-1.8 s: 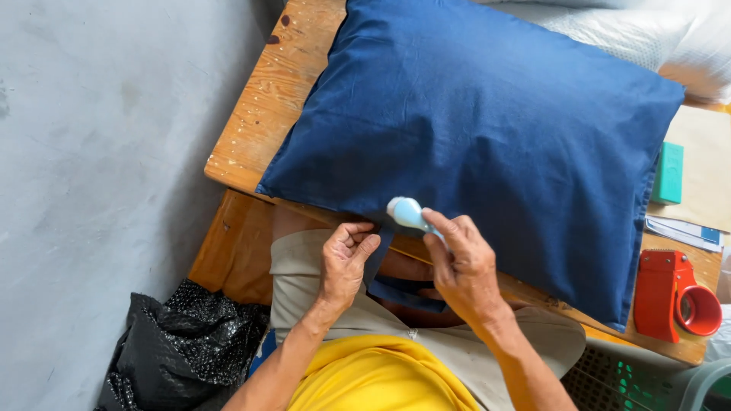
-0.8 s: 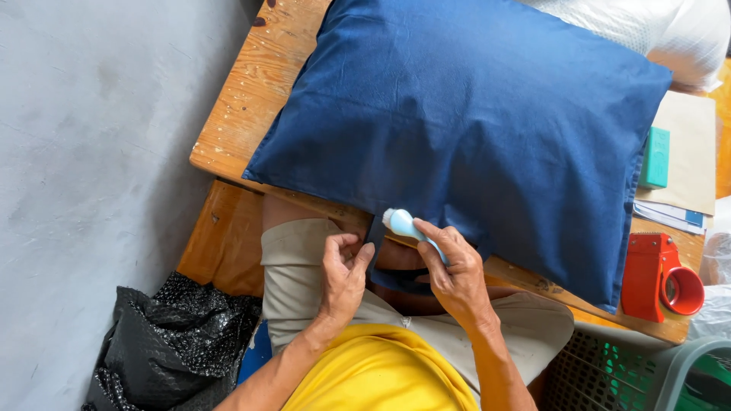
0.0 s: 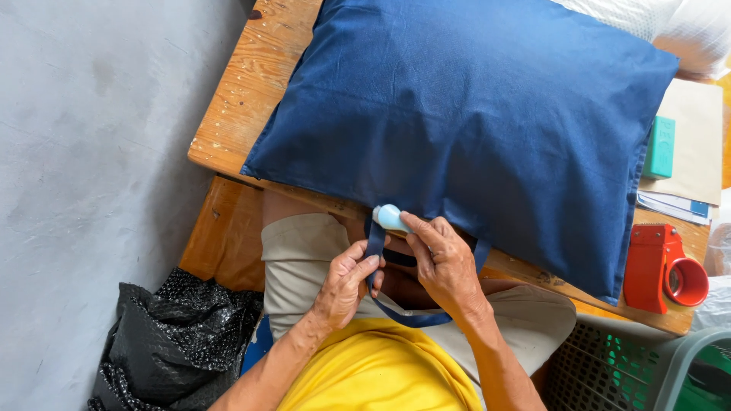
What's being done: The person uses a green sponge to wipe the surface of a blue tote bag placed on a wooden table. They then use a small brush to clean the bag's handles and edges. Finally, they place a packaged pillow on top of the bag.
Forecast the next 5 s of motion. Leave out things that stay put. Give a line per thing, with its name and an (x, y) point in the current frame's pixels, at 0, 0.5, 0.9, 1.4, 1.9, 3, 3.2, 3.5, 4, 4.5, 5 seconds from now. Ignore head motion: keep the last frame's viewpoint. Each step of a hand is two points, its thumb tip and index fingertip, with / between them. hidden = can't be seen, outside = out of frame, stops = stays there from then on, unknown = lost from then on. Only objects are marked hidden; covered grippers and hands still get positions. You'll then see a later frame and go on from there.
stuffed blue tote bag: (463, 126) (464, 124) (466, 131) (464, 125) (469, 100) (477, 79) (483, 59) (484, 62) (486, 74) (484, 85) (476, 96)
small light-blue brush: (396, 220) (373, 288) (370, 294) (437, 229) (430, 131) (477, 132) (496, 118) (510, 138) (491, 215) (498, 222) (433, 288)
left hand: (378, 257)/(387, 241) (371, 306)/(376, 298) (365, 311)/(367, 309) (364, 293)/(367, 293) (395, 267)/(400, 274) (406, 252)/(412, 259) (414, 236)/(418, 243) (410, 253)/(415, 263) (405, 274)/(402, 268) (414, 291)/(400, 266) (398, 283)/(387, 264)
right hand: (412, 238)/(400, 217) (392, 289)/(373, 274) (393, 291)/(373, 278) (434, 254)/(444, 220) (418, 144)/(444, 97) (460, 143)/(494, 101) (479, 127)/(511, 84) (495, 157)/(525, 108) (506, 228)/(504, 206) (504, 241)/(499, 218) (449, 293)/(441, 270)

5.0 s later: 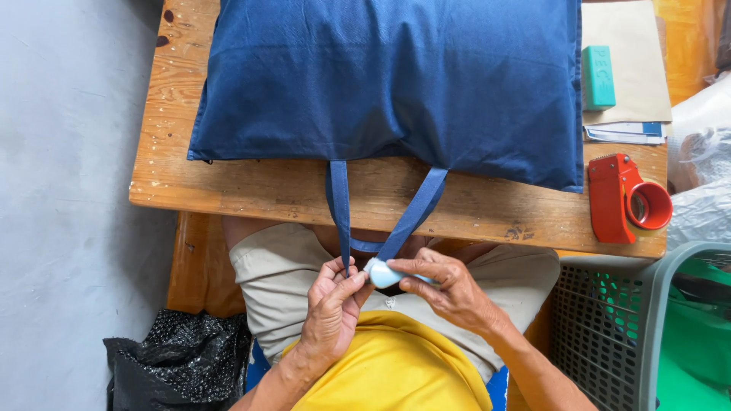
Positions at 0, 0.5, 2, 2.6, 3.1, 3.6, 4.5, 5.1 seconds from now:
small light-blue brush: (391, 274) (344, 221) (364, 219) (374, 238) (376, 236) (375, 238) (376, 236) (373, 215)
left hand: (360, 277)/(347, 259) (354, 271)/(352, 268) (357, 269)/(350, 259) (351, 222)/(350, 212) (349, 223)/(351, 212) (349, 225)/(345, 211) (352, 224)/(347, 212) (353, 248)/(352, 236)
right hand: (408, 275)/(395, 255) (359, 216)/(343, 206) (361, 239)/(375, 229) (361, 261)/(380, 247) (361, 258)/(380, 245) (361, 258)/(381, 246) (362, 255)/(380, 243) (372, 233)/(383, 215)

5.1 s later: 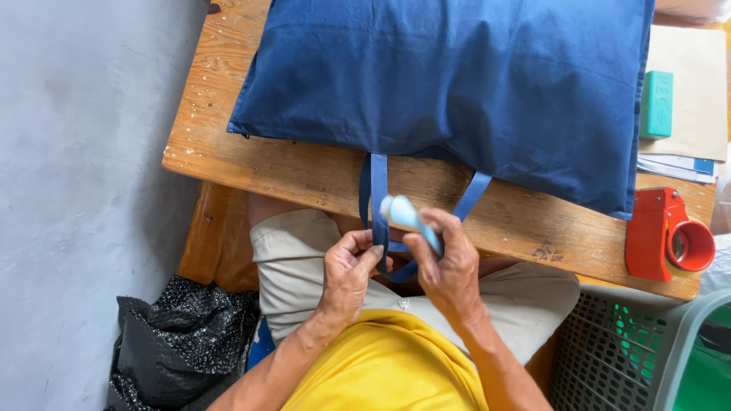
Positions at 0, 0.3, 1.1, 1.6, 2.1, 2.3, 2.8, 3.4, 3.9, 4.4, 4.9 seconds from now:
stuffed blue tote bag: (448, 74) (452, 72) (442, 69) (457, 52) (473, 50) (471, 51) (462, 54) (457, 56) (506, 38) (493, 31) (485, 22)
small light-blue brush: (410, 218) (384, 238) (410, 274) (438, 261) (449, 246) (440, 243) (421, 239) (464, 209) (566, 126) (557, 134) (559, 130)
left hand: (382, 248)/(381, 235) (373, 251)/(374, 241) (391, 264)/(386, 248) (409, 239)/(412, 236) (389, 215)/(396, 196) (387, 218)/(393, 211) (388, 227)/(403, 210) (396, 254)/(410, 240) (467, 142)/(474, 106) (521, 27)/outside outside/(497, 0)
right hand: (407, 236)/(420, 219) (395, 233)/(384, 226) (424, 281)/(418, 266) (445, 282)/(450, 260) (452, 265)/(462, 248) (450, 259)/(461, 243) (431, 256)/(438, 239) (488, 218)/(480, 200) (565, 143)/(578, 126) (558, 150)/(571, 133) (558, 150)/(572, 132)

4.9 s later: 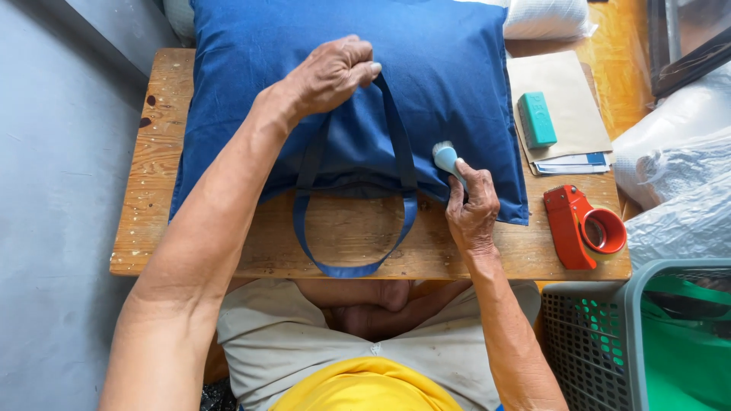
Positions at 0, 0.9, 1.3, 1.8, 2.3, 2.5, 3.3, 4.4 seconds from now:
stuffed blue tote bag: (352, 97) (343, 98) (343, 97) (342, 96) (344, 96) (339, 93) (337, 104) (342, 112)
small light-blue brush: (450, 162) (371, 70) (406, 160) (397, 126) (376, 98) (386, 114) (420, 184) (412, 180)
left hand: (376, 70)/(354, 80) (361, 51)/(365, 44) (357, 44)/(360, 37) (355, 44)/(354, 42) (353, 50)/(351, 47) (353, 52)/(356, 47) (357, 152)/(360, 143) (357, 89)/(435, 103)
right hand: (456, 177)/(458, 162) (389, 76)/(377, 63) (423, 165)/(411, 154) (413, 137)/(404, 116) (390, 108)/(384, 88) (400, 130)/(397, 106) (423, 200)/(410, 189) (414, 202)/(420, 171)

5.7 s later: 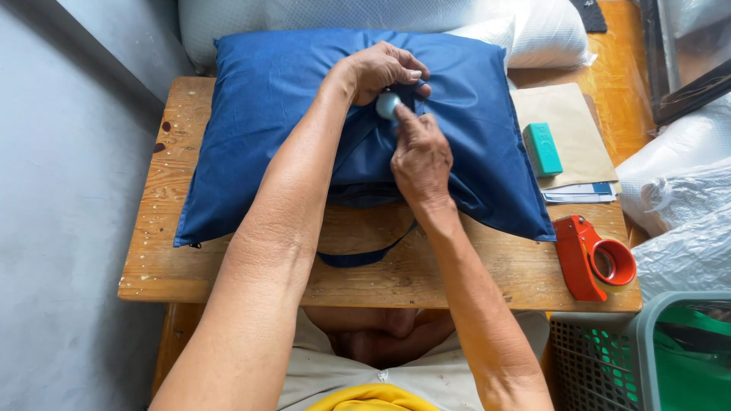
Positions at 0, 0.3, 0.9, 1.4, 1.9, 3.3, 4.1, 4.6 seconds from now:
stuffed blue tote bag: (361, 123) (361, 123) (362, 121) (358, 126) (355, 136) (346, 236) (358, 134) (359, 164)
small light-blue brush: (392, 108) (374, 131) (340, 174) (497, 229) (496, 209) (459, 345) (466, 173) (327, 278)
left hand: (424, 77)/(429, 78) (422, 74)/(426, 75) (420, 79)/(424, 79) (421, 197)/(426, 188) (294, 193)/(278, 205) (280, 219)/(243, 180) (268, 102)/(254, 101) (228, 292)/(237, 291)
right hand: (400, 130)/(394, 107) (345, 190)/(337, 168) (346, 204)/(333, 183) (490, 239)/(486, 236) (476, 224)/(491, 240) (414, 355)/(462, 322) (442, 179)/(475, 174) (341, 289)/(343, 280)

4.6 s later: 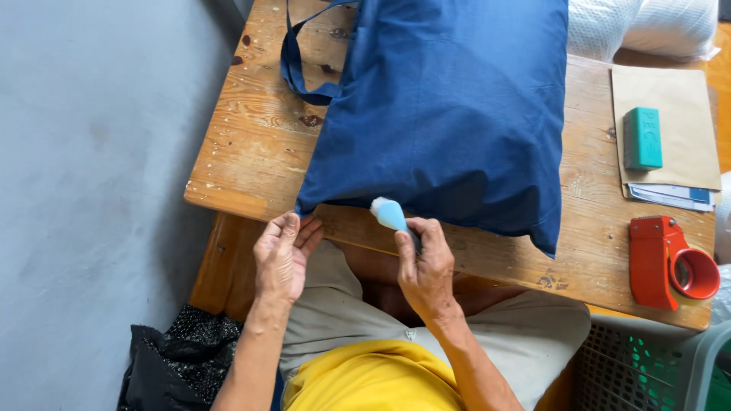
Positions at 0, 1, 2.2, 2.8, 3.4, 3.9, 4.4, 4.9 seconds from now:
stuffed blue tote bag: (448, 108) (443, 107) (439, 114) (437, 117) (440, 118) (442, 120) (442, 122) (432, 122)
small light-blue brush: (394, 218) (379, 216) (409, 221) (442, 226) (517, 251) (547, 265) (520, 262) (582, 251)
left hand: (291, 212)/(297, 213) (281, 207)/(287, 210) (378, 208)/(384, 211) (412, 215)/(420, 221) (441, 221)/(451, 235) (474, 224)/(484, 240) (508, 230)/(520, 243) (482, 248)/(487, 268)
right hand: (407, 232)/(409, 223) (384, 225)/(387, 224) (413, 235)/(420, 232) (446, 239)/(453, 239) (510, 261)/(515, 264) (537, 275)/(541, 279) (529, 276)/(533, 281) (573, 264)/(572, 269)

